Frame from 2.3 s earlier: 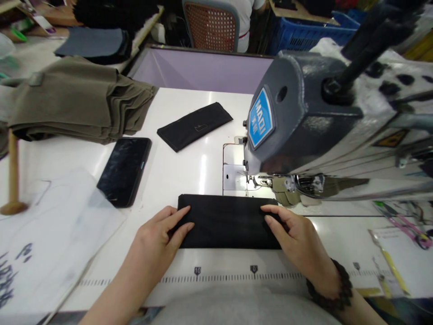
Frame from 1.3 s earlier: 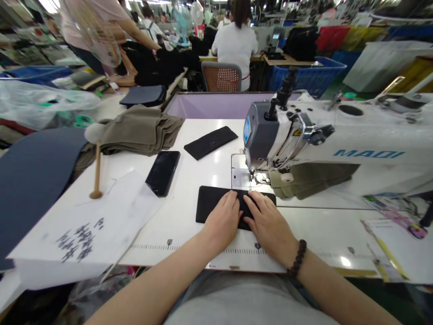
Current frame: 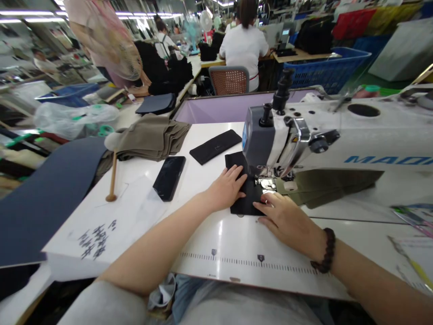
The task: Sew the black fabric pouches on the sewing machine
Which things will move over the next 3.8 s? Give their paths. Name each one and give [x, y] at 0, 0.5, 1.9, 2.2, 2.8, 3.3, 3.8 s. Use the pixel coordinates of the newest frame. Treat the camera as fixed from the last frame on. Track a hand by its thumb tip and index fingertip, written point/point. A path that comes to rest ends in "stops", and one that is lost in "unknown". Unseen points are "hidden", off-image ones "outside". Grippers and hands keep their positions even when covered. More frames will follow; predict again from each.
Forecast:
black fabric pouch: [244, 184] [244, 181] [244, 176] [244, 177] [241, 168] [241, 164] [240, 163]
left hand: [244, 194]/[248, 177] [253, 194]/[253, 183] [252, 189]/[254, 180] [254, 204]/[252, 206] [253, 196]/[253, 198] [251, 187]/[253, 189] [251, 186]/[249, 190]
right hand: [261, 215]/[254, 206] [265, 207]/[259, 200] [264, 203]/[259, 195] [264, 212]/[260, 208] [262, 204]/[258, 195] [261, 202]/[257, 191] [261, 201]/[257, 191]

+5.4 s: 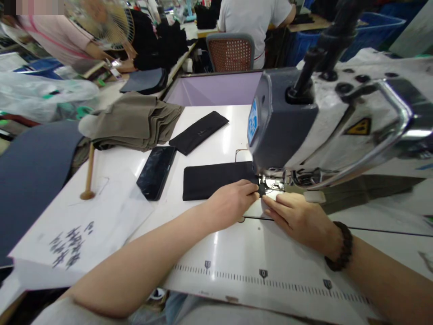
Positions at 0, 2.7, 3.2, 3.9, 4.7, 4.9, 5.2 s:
black fabric pouch: [222, 181] [224, 221] [236, 204] [244, 181] [245, 179] [246, 176] [246, 174]
left hand: [253, 204]/[257, 199] [203, 198]/[201, 173] [237, 219]/[238, 198] [252, 207]/[248, 176] [260, 205]/[255, 180] [260, 202]/[258, 178] [260, 200]/[258, 178]

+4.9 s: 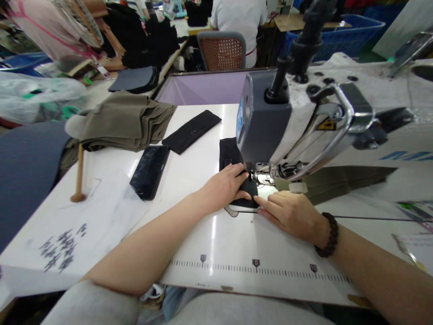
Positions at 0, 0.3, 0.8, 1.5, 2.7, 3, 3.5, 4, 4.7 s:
black fabric pouch: [238, 173] [238, 171] [239, 170] [238, 170] [234, 154] [233, 153] [232, 154] [215, 192] [217, 190]
left hand: [252, 197]/[250, 175] [252, 195]/[250, 175] [252, 195]/[249, 174] [249, 202]/[249, 201] [247, 184]/[246, 183] [246, 183]/[245, 182] [248, 185]/[245, 183] [246, 214]/[243, 209] [245, 211]/[249, 205]
right hand: [261, 210]/[258, 202] [260, 208]/[257, 199] [260, 206]/[256, 199] [261, 212]/[258, 207] [257, 196]/[253, 188] [257, 196]/[253, 188] [257, 197]/[253, 185] [261, 211]/[255, 203] [260, 217]/[257, 209]

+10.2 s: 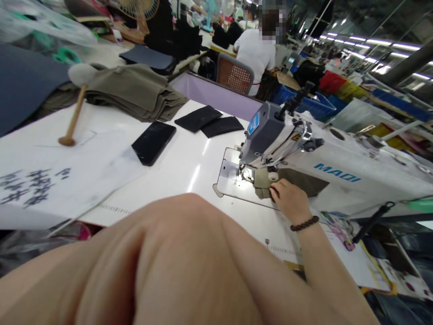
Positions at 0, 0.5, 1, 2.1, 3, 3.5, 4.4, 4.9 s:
black pouch with olive lining: [291, 184] [286, 185] [288, 187] [217, 204] [221, 197] [220, 202] stops
right hand: [272, 188]/[272, 190] [277, 187]/[274, 188] [286, 186]/[283, 190] [245, 221]/[239, 218] [244, 211]/[246, 195] [240, 213]/[238, 202] [241, 212]/[239, 201] [239, 209]/[239, 200]

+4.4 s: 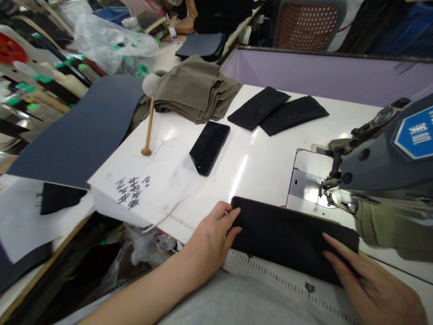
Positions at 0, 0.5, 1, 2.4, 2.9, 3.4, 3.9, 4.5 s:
black pouch with olive lining: [292, 240] [291, 238] [289, 237] [283, 233] [290, 236] [286, 234] [282, 233] [279, 233]
left hand: [236, 225]/[244, 211] [236, 223]/[243, 211] [236, 223]/[243, 211] [245, 217]/[248, 215] [256, 225]/[256, 209] [280, 240]/[284, 217] [296, 254]/[297, 225] [255, 243]/[257, 210]
right hand: [331, 261]/[324, 236] [331, 259]/[324, 235] [329, 256]/[323, 232] [331, 245]/[320, 228] [339, 236]/[322, 227] [329, 234]/[332, 235] [308, 248]/[300, 225] [299, 253]/[298, 224]

